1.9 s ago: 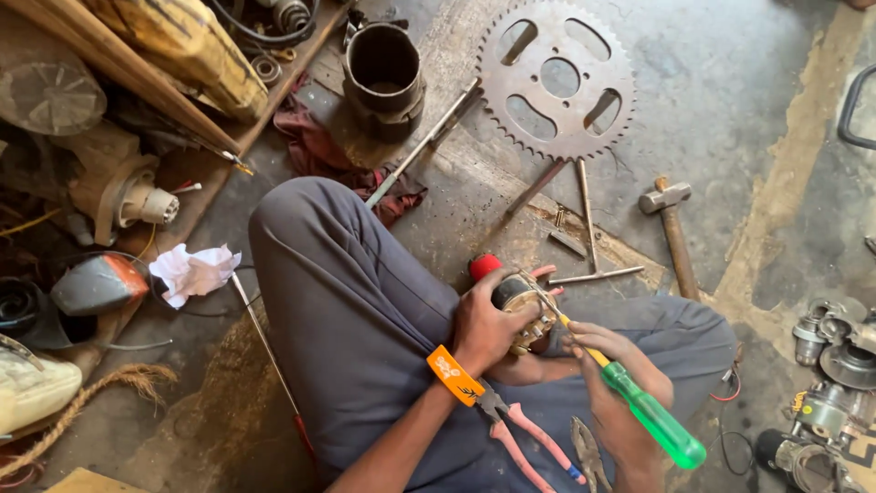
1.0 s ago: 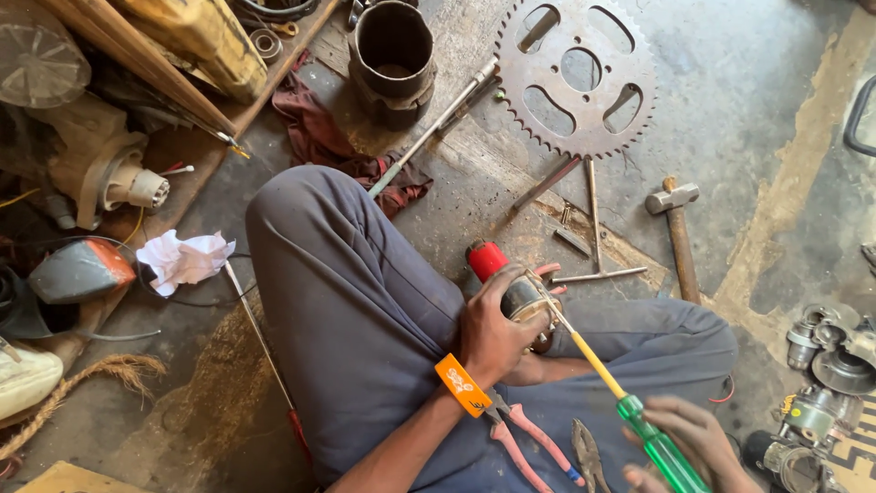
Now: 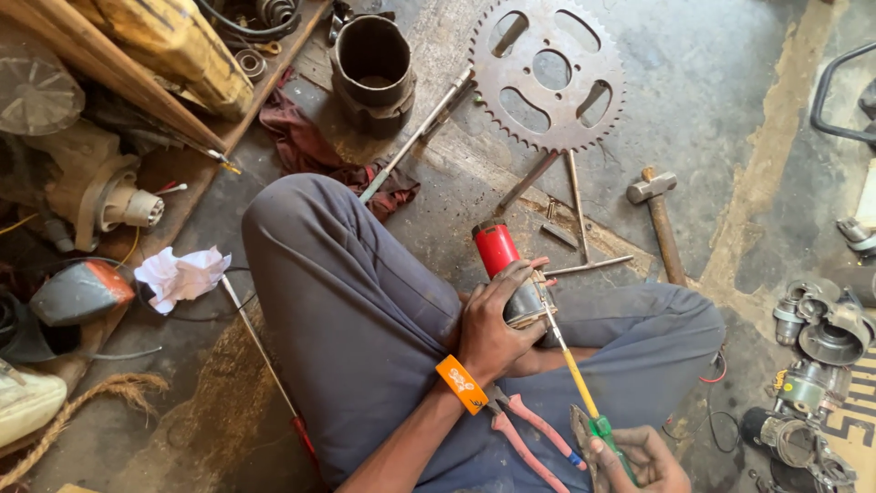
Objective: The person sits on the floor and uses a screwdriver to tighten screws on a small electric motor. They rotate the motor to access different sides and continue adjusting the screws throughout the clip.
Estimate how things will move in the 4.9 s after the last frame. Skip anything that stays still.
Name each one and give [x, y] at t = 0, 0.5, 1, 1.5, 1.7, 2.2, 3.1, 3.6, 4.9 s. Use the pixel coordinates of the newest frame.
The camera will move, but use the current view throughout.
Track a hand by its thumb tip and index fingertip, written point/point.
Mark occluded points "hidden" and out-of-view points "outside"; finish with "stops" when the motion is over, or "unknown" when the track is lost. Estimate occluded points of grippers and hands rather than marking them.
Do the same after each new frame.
green-handled screwdriver with yellow shaft: [593, 412] [577, 417] [573, 420] stops
right hand: [603, 445]/[607, 439] [596, 442]/[576, 444] [592, 436]/[568, 447] [575, 440]/[567, 447] [588, 437]/[567, 447] [594, 439]/[570, 452] [586, 441]/[564, 445] [587, 434]/[568, 441] [582, 443]/[567, 456]

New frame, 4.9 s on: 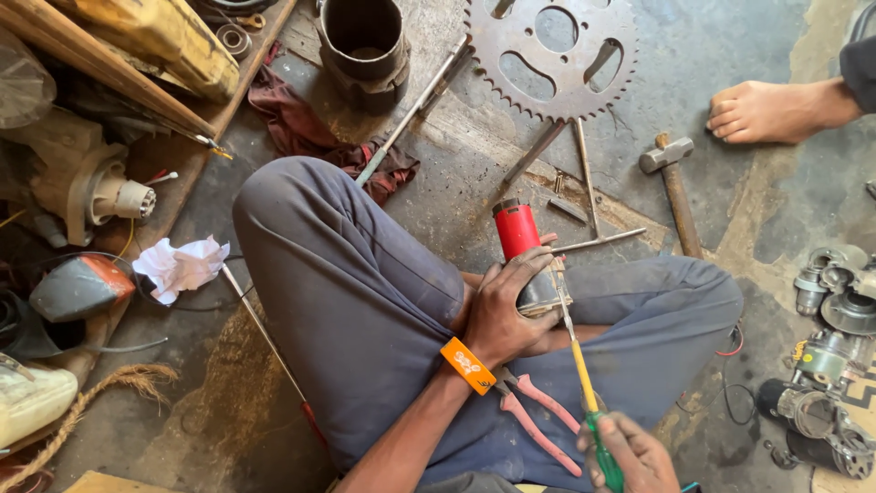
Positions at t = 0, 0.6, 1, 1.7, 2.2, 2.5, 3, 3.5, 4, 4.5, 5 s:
small electric motor with red end: [528, 259] [529, 263] [520, 259] [492, 251] [506, 261] [515, 269] [509, 268] [510, 277] [513, 283] [515, 275] [512, 274]
green-handled screwdriver with yellow shaft: [590, 403] [581, 407] [602, 412] [587, 197] stops
left hand: [556, 307]/[551, 254] [553, 314]/[550, 259] [534, 281]/[521, 237] [473, 240]/[482, 229] [504, 258]/[482, 227] [511, 307]/[512, 238] [515, 308]/[514, 252] [512, 310]/[518, 257] [513, 318]/[517, 258] [516, 311]/[522, 251] [516, 310]/[525, 252]
right hand: [601, 419]/[586, 431] [597, 420]/[573, 423] [611, 414]/[582, 420] [561, 259]/[552, 229] [530, 280]/[520, 235] [535, 306]/[519, 257] [563, 192]/[570, 174] [556, 198]/[559, 187] [565, 196]/[567, 188] [573, 264]/[567, 251] [542, 300]/[544, 284]

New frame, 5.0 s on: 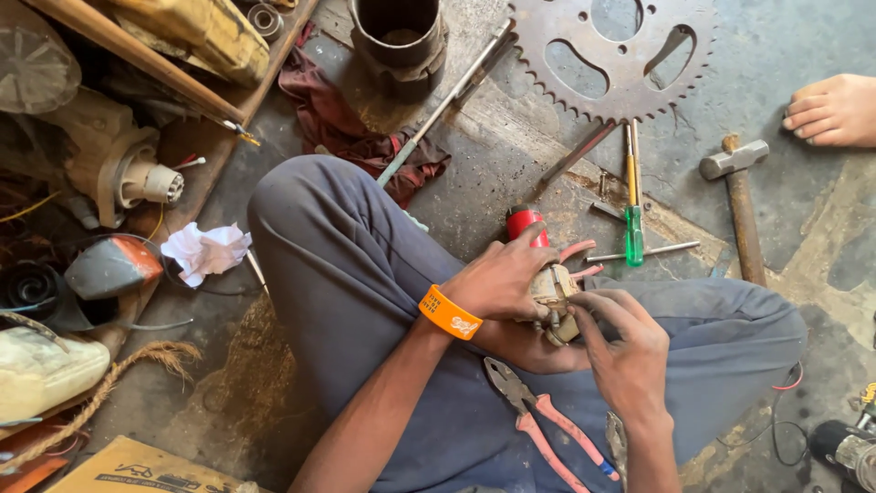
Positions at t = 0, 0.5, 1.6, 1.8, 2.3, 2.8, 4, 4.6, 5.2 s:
green-handled screwdriver with yellow shaft: [634, 199] [634, 199] [634, 199] [634, 199] [634, 199] [676, 225] [589, 392] [596, 409] [648, 378]
left hand: [547, 317]/[561, 255] [552, 318]/[560, 256] [549, 305]/[558, 262] [551, 304]/[561, 259] [545, 307]/[579, 264] [545, 307]/[576, 273] [554, 301]/[576, 276] stops
right hand: [575, 311]/[578, 294] [571, 311]/[573, 297] [566, 307]/[568, 294] [564, 306]/[568, 292] [631, 217]/[649, 203] [674, 224]/[671, 215] [587, 397]/[586, 361] [591, 385]/[577, 383] [617, 359]/[618, 356]

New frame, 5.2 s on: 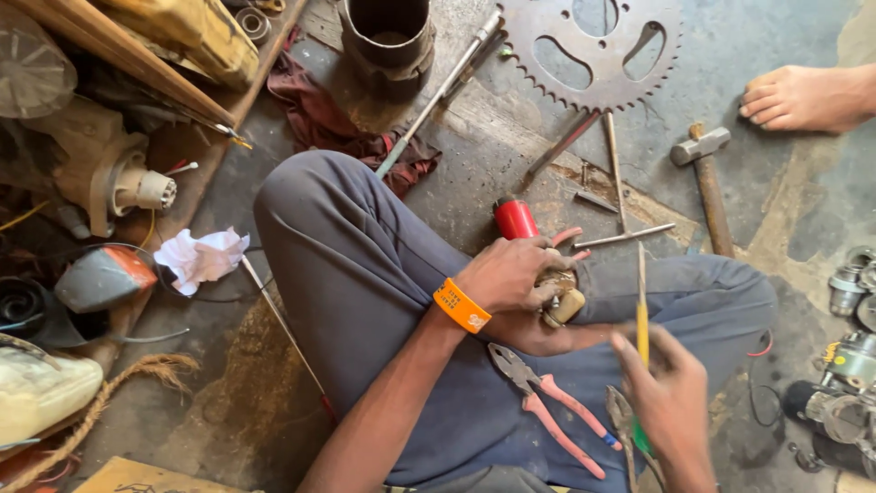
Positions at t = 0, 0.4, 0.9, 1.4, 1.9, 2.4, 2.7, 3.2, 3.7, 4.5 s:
green-handled screwdriver with yellow shaft: [643, 356] [589, 297] [585, 293] [585, 294] [590, 290] [614, 306] [654, 372] [623, 386] [616, 397] [649, 377]
left hand: [551, 287]/[569, 261] [555, 290]/[571, 264] [557, 293]/[572, 260] [558, 296]/[567, 258] [554, 289]/[581, 230] [562, 275]/[584, 226] [563, 273]/[587, 223] [567, 274]/[586, 233] [569, 275]/[590, 224] [564, 287]/[592, 220]
right hand: [614, 341]/[614, 339] [573, 292]/[585, 282] [568, 292]/[577, 281] [567, 292]/[575, 281] [566, 289]/[565, 275] [585, 307]/[585, 287] [647, 385]/[654, 342] [617, 399]/[616, 360] [600, 413]/[613, 405] [645, 395]/[647, 384]

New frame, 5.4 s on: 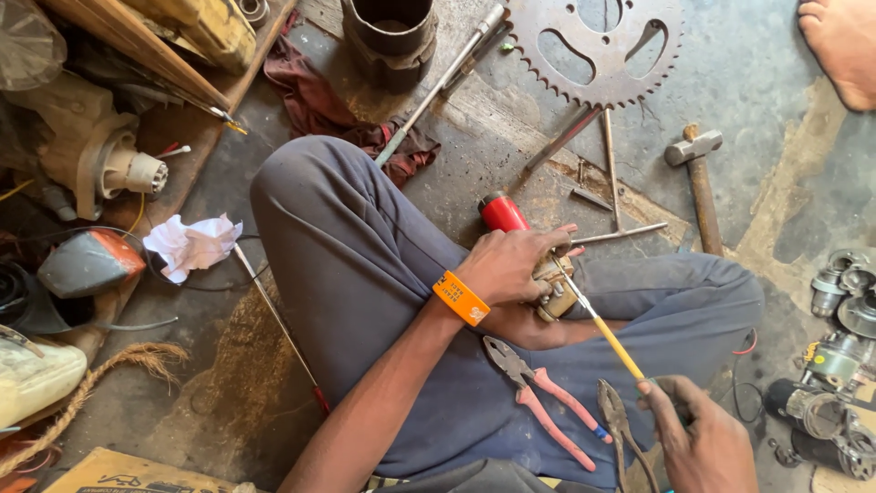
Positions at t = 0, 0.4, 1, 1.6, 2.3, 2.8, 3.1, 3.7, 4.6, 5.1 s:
green-handled screwdriver with yellow shaft: [638, 375] [633, 378] [622, 378] [633, 378] [629, 378] [629, 378] [624, 380] [628, 379] [621, 381] [621, 379]
left hand: [554, 280]/[576, 228] [544, 286]/[574, 226] [566, 282]/[573, 226] [562, 280]/[569, 227] [559, 279]/[572, 227] [558, 279]/[563, 231] [558, 280]/[572, 226] [555, 279]/[546, 233] stops
right hand: [644, 391]/[649, 398] [635, 390]/[637, 400] [624, 391]/[627, 391] [629, 393]/[645, 393] [632, 389]/[637, 386] [622, 393]/[635, 394] [618, 390]/[628, 385] [624, 394]/[629, 398] [624, 394]/[616, 398] [622, 394]/[619, 388]

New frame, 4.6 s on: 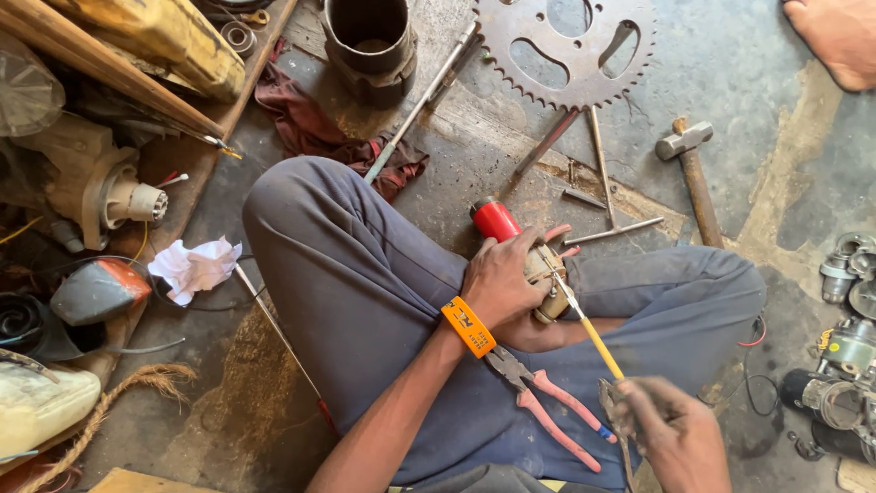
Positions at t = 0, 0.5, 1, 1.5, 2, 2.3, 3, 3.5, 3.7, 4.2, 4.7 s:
green-handled screwdriver with yellow shaft: [620, 377] [619, 374] [616, 374] [626, 369] [633, 367] [636, 362] [634, 366] [625, 367] stops
right hand: [623, 389]/[617, 394] [621, 388]/[618, 383] [612, 388]/[620, 385] [625, 389]/[625, 388] [624, 388]/[655, 379] [641, 374]/[649, 375] [641, 373]/[647, 380] [636, 383]/[647, 374] [627, 391]/[643, 381] [638, 386]/[644, 375] [631, 386]/[651, 367]

